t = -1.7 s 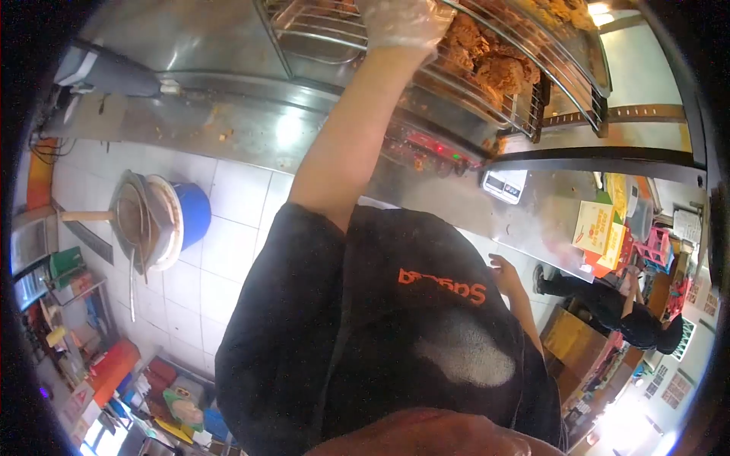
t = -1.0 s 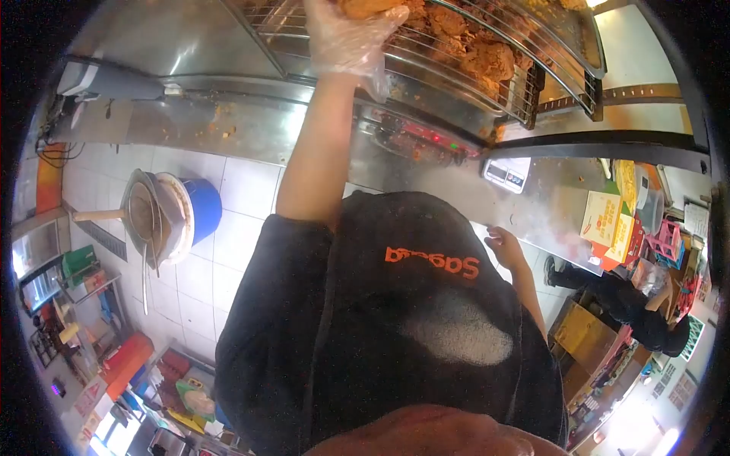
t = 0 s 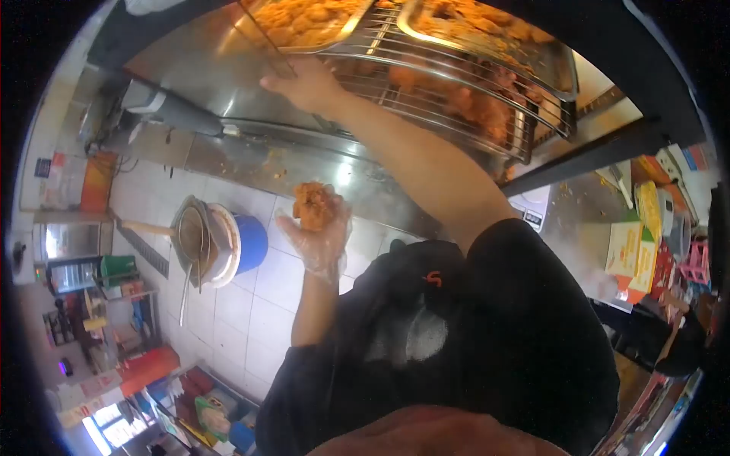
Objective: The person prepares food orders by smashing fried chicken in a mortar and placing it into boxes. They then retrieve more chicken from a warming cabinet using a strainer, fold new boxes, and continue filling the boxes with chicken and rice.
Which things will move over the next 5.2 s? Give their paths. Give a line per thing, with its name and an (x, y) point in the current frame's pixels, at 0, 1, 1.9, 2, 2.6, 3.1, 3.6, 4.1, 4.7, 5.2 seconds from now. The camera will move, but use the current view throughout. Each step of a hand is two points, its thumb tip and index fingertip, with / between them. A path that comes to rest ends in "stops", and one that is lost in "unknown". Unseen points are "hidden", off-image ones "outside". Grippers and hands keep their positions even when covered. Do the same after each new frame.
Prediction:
small fried chicken piece: (316, 205) (539, 225) (533, 181) stops
warming cabinet glass door: (217, 68) (618, 234) stops
red folding takeaway box: hidden hidden hidden hidden hidden hidden (678, 335) (594, 260) (596, 246) (596, 246)
left hand: (277, 217)/(307, 186) (563, 249)/(557, 220) (673, 214)/(678, 196) (694, 241)/(697, 220) (701, 287)/(708, 272) unknown
right hand: (268, 82)/(273, 71) (573, 316)/(590, 297) unknown

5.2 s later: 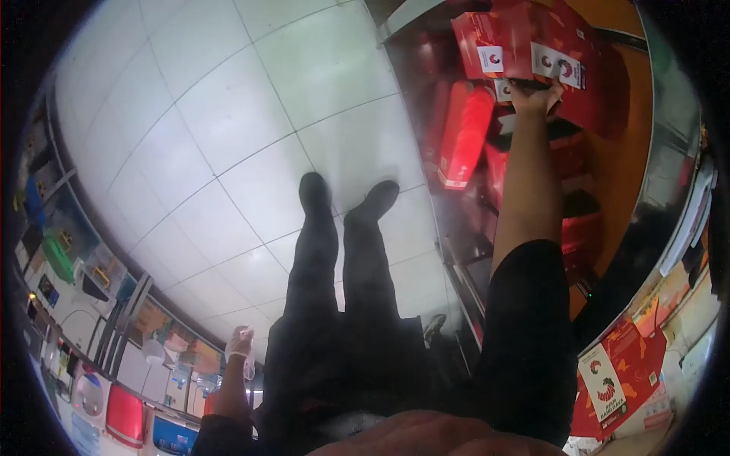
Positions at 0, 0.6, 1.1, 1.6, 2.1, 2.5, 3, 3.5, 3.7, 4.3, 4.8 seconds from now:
stack of flat red boxes: (547, 80) (454, 175) (189, 449) hidden hidden hidden hidden hidden hidden hidden hidden
red folding takeaway box: hidden hidden hidden hidden hidden hidden hidden hidden (651, 416) (636, 401) (636, 401)
left hand: (251, 328)/(246, 325) (251, 285)/(245, 276) unknown
right hand: (559, 71)/(538, 54) (443, 258)/(433, 242) (340, 391)/(301, 360) unknown

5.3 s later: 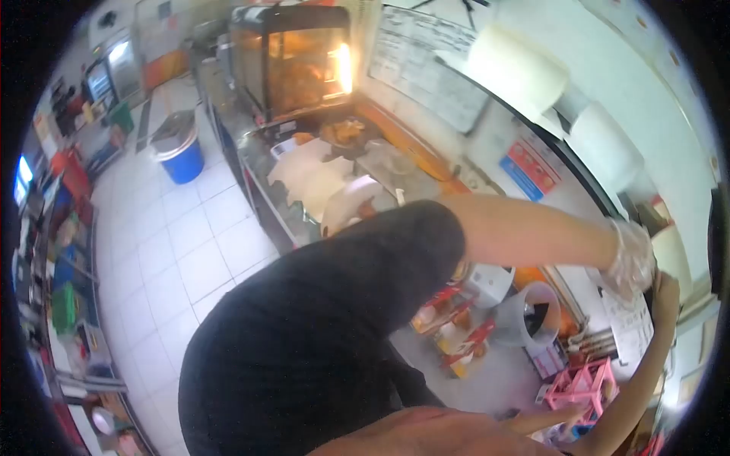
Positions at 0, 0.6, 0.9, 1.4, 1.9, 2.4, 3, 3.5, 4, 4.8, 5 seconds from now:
cream and red takeaway box: (671, 260) (665, 254) (678, 251) (293, 112) (284, 151) (299, 142) stops
smashed fried chicken piece: (343, 127) (343, 127) (343, 127) (343, 127) (343, 127) (343, 127) (343, 127) (347, 126) (338, 138) (324, 177) (327, 179)
left hand: (626, 281)/(629, 267) (639, 305)/(644, 292) (543, 266)/(543, 249) (292, 177)/(301, 164) (266, 136)/(266, 139) (316, 134)/(318, 138) (302, 155)/(308, 157) (335, 113)/(360, 109) (335, 131)/(350, 127) (317, 160)/(327, 164) (328, 153)/(333, 154)
right hand: (658, 268)/(659, 275) (660, 272)/(662, 271) (671, 213)/(678, 210) (319, 94)/(325, 95) (296, 118)/(304, 124) (307, 229)/(318, 231) (352, 263)/(361, 261) (325, 241)/(332, 244) (311, 232)/(319, 235) (345, 288)/(353, 287) (341, 282)/(348, 284)

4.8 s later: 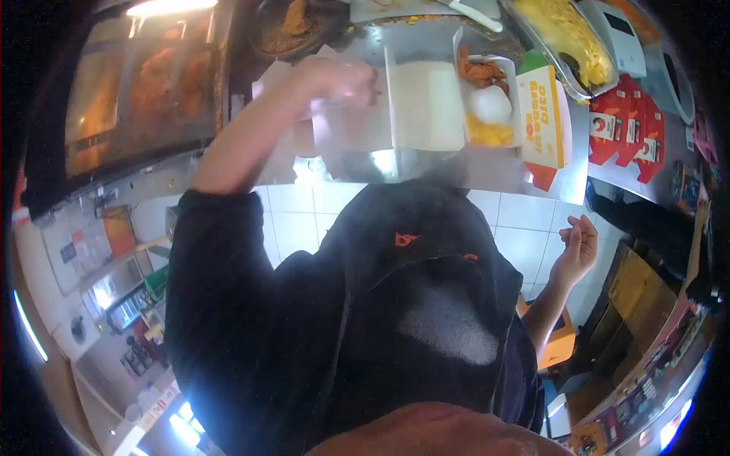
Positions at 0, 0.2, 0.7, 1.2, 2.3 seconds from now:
smashed fried chicken piece: (295, 17) (295, 17) (303, 20) (279, 14) hidden
left hand: (358, 100)/(369, 84) (341, 68)/(342, 59) (306, 22)/outside (287, 14)/(293, 1) (438, 88)/(436, 78)
right hand: (577, 224)/(580, 213) (568, 220)/(571, 210) (526, 241)/(531, 230) (526, 237)/(530, 227) (581, 233)/(583, 225)

